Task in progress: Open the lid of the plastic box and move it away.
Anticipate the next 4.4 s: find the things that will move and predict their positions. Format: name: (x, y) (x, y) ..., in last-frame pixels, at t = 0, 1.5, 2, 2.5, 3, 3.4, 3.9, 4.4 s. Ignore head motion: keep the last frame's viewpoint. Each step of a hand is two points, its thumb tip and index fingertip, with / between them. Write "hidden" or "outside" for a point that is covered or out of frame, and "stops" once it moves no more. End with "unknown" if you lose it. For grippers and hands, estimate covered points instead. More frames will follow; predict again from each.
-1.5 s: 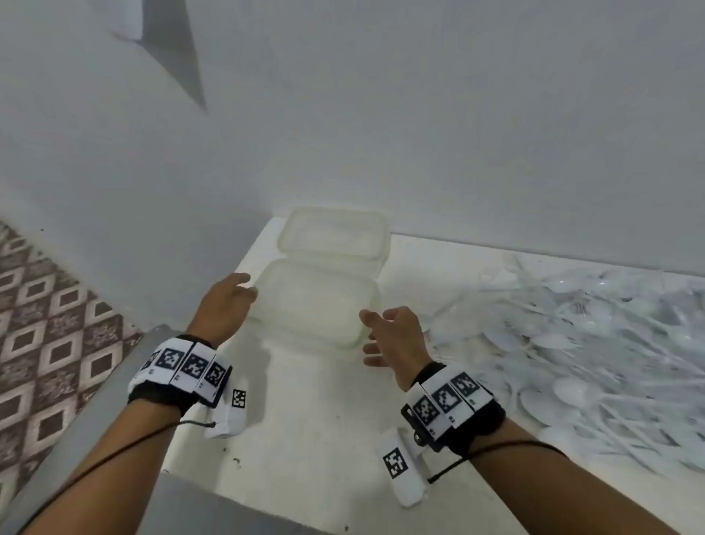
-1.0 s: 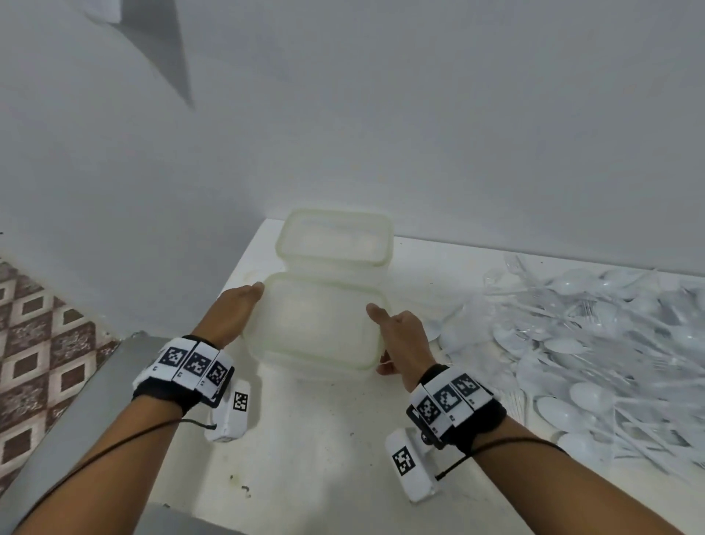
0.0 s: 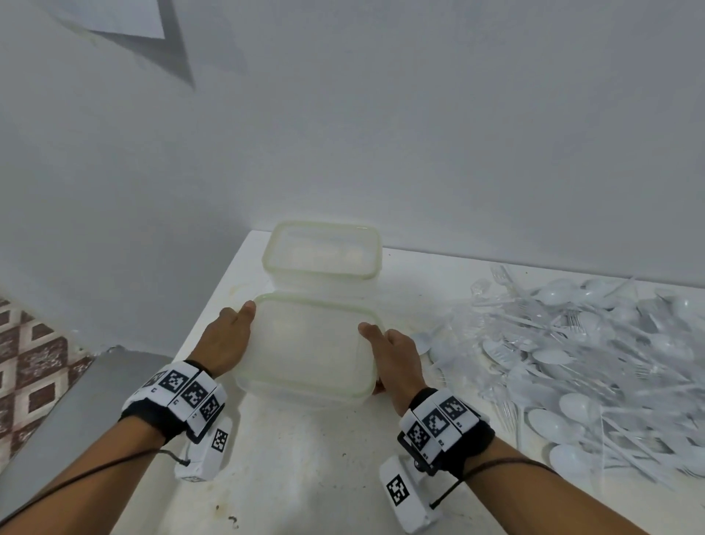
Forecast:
clear lid with green rim: (308, 345) (307, 355) (312, 339) (302, 333) (292, 373) (285, 441) (284, 448) (292, 438)
left hand: (247, 300)/(242, 321) (249, 309)/(238, 338) (250, 297)/(241, 321) (214, 315)/(222, 307) (193, 372)/(209, 370) (204, 428)/(216, 403) (214, 425)/(209, 410) (258, 318)/(257, 322)
right hand: (363, 322)/(385, 348) (333, 308)/(356, 317) (365, 327)/(385, 334) (386, 341)/(387, 344) (389, 398)/(396, 400) (381, 483)/(375, 483) (385, 489)/(364, 490) (356, 351)/(375, 349)

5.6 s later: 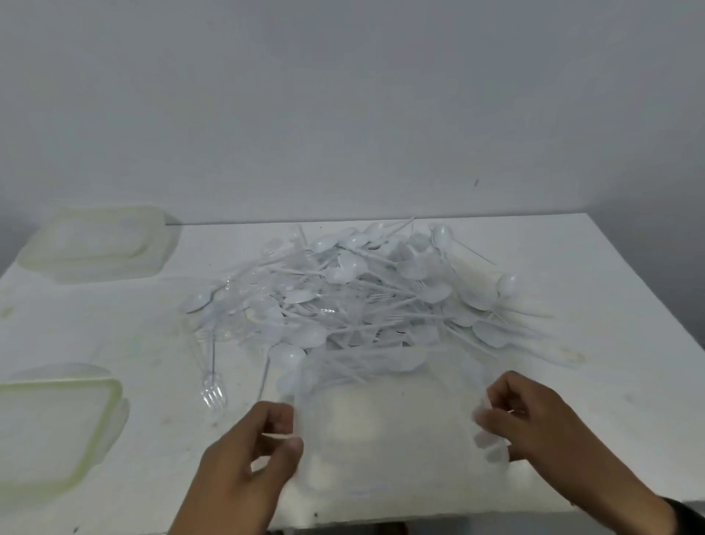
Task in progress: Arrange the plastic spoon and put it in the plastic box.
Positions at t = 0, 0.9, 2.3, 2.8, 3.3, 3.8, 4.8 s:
clear plastic box: (394, 421) (367, 412) (361, 405) stops
stack of white plastic spoons: hidden hidden (499, 313) (498, 316) (488, 315) (478, 311) (487, 286)
left hand: (303, 439)/(305, 427) (286, 429)/(298, 406) (239, 358)/(250, 352) (223, 351)/(236, 345) (223, 346)/(237, 340) (256, 316)/(265, 304) (240, 357)/(242, 332)
right hand: (474, 416)/(496, 422) (437, 397)/(446, 396) (503, 336)/(506, 323) (504, 339)/(506, 331) (481, 332)/(484, 333) (485, 323)/(489, 324) (491, 301)/(509, 303)

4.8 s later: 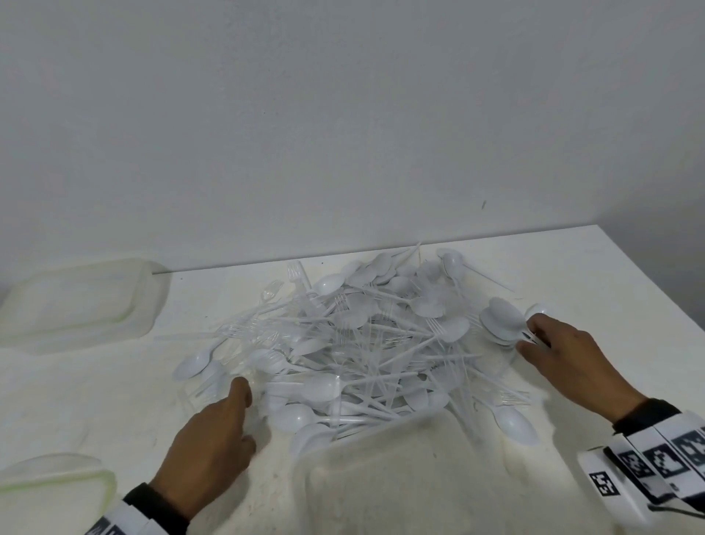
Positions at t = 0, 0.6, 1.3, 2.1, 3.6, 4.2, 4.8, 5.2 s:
stack of white plastic spoons: (515, 328) (506, 315) (563, 290) (527, 325) (526, 287) (520, 276) (419, 265) (386, 279)
few white plastic spoons: hidden (201, 387) (235, 389) (275, 416) (318, 338) (283, 306) (337, 251) (351, 268)
left hand: (249, 435)/(249, 406) (164, 411)/(169, 404) (208, 399)/(242, 385) (251, 419)/(268, 427) (315, 358)/(314, 333) (292, 325)/(277, 336) (350, 278)/(356, 266) (365, 301)/(385, 290)
right hand: (520, 343)/(543, 349) (502, 332)/(529, 338) (562, 308)/(592, 311) (527, 340)/(540, 338) (511, 301)/(530, 319) (508, 285)/(509, 295) (401, 267)/(402, 277) (359, 314)/(363, 299)

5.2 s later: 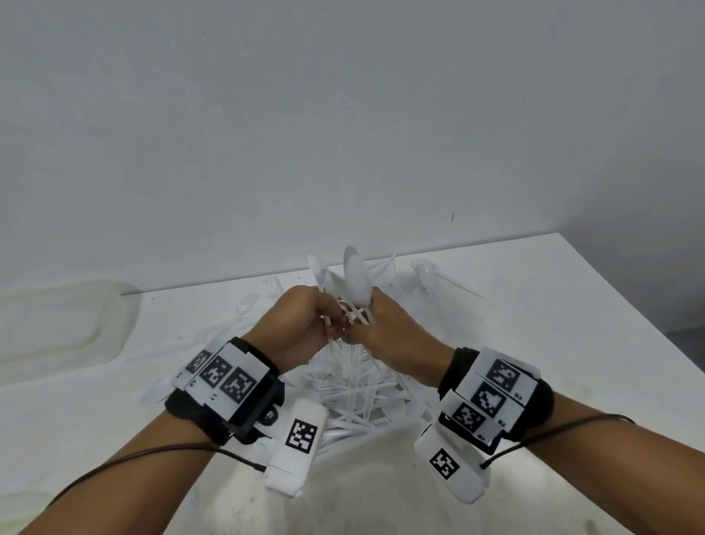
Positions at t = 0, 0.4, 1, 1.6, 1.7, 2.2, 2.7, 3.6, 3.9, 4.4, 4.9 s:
stack of white plastic spoons: (358, 292) (373, 295) (367, 316) (349, 333) (347, 332) (344, 340) (343, 343) (337, 361) (334, 369) (339, 404) (356, 449)
left hand: (338, 315)/(357, 303) (334, 311)/(347, 311) (340, 321)/(364, 326) (362, 297)/(345, 272) (350, 295)/(339, 271) (337, 293)/(332, 274) (343, 295)/(333, 277) (343, 295)/(331, 288) (336, 295)/(320, 279) (327, 327)/(312, 313) (323, 369)/(325, 338)
right hand: (333, 328)/(337, 313) (357, 293)/(346, 304) (350, 319)/(334, 324) (327, 347)/(323, 353) (323, 345)/(321, 351) (322, 332)/(318, 338) (321, 326)/(316, 340) (317, 358)/(319, 373) (321, 375)/(321, 386) (318, 409)/(316, 421) (337, 443)/(335, 447)

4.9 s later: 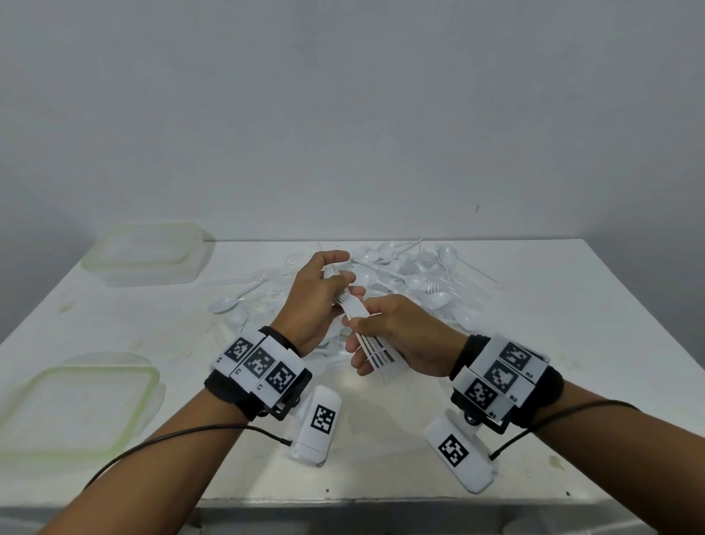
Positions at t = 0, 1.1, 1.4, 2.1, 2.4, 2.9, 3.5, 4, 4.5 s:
stack of white plastic spoons: (361, 323) (365, 437) (367, 442) (368, 443) (370, 444) (361, 445) (371, 450) stops
left hand: (347, 275)/(351, 257) (354, 442)/(344, 437) (357, 439)/(353, 435) (352, 437)/(355, 433) (356, 436)/(357, 433) (352, 426)/(349, 416) (309, 294)/(306, 301) (267, 269)/(268, 268) (296, 265)/(300, 259)
right hand: (349, 321)/(347, 327) (390, 415)/(383, 407) (391, 420)/(391, 418) (394, 415)/(396, 423) (391, 417)/(392, 419) (380, 429)/(377, 414) (456, 271)/(456, 274) (437, 260)/(465, 262) (445, 263)/(455, 267)

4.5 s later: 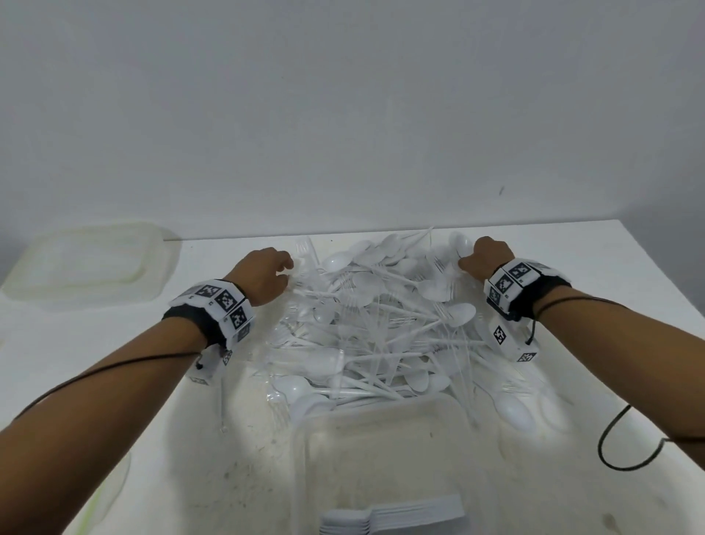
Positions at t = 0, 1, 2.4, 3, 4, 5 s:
bunch of white plastic spoons: (314, 266) (278, 270) (310, 253) (416, 254) (362, 193) (322, 190)
bunch of white plastic spoons: (464, 248) (453, 252) (457, 254) (451, 262) (446, 228) (378, 273)
left hand: (283, 275)/(288, 265) (244, 271)/(241, 272) (273, 250)/(275, 251) (389, 254)/(389, 264) (355, 217)/(357, 225) (317, 213)/(324, 220)
right hand: (463, 262)/(477, 267) (459, 267)/(468, 268) (455, 277)/(469, 276) (460, 272)/(470, 271) (457, 250)/(454, 258) (393, 293)/(402, 291)

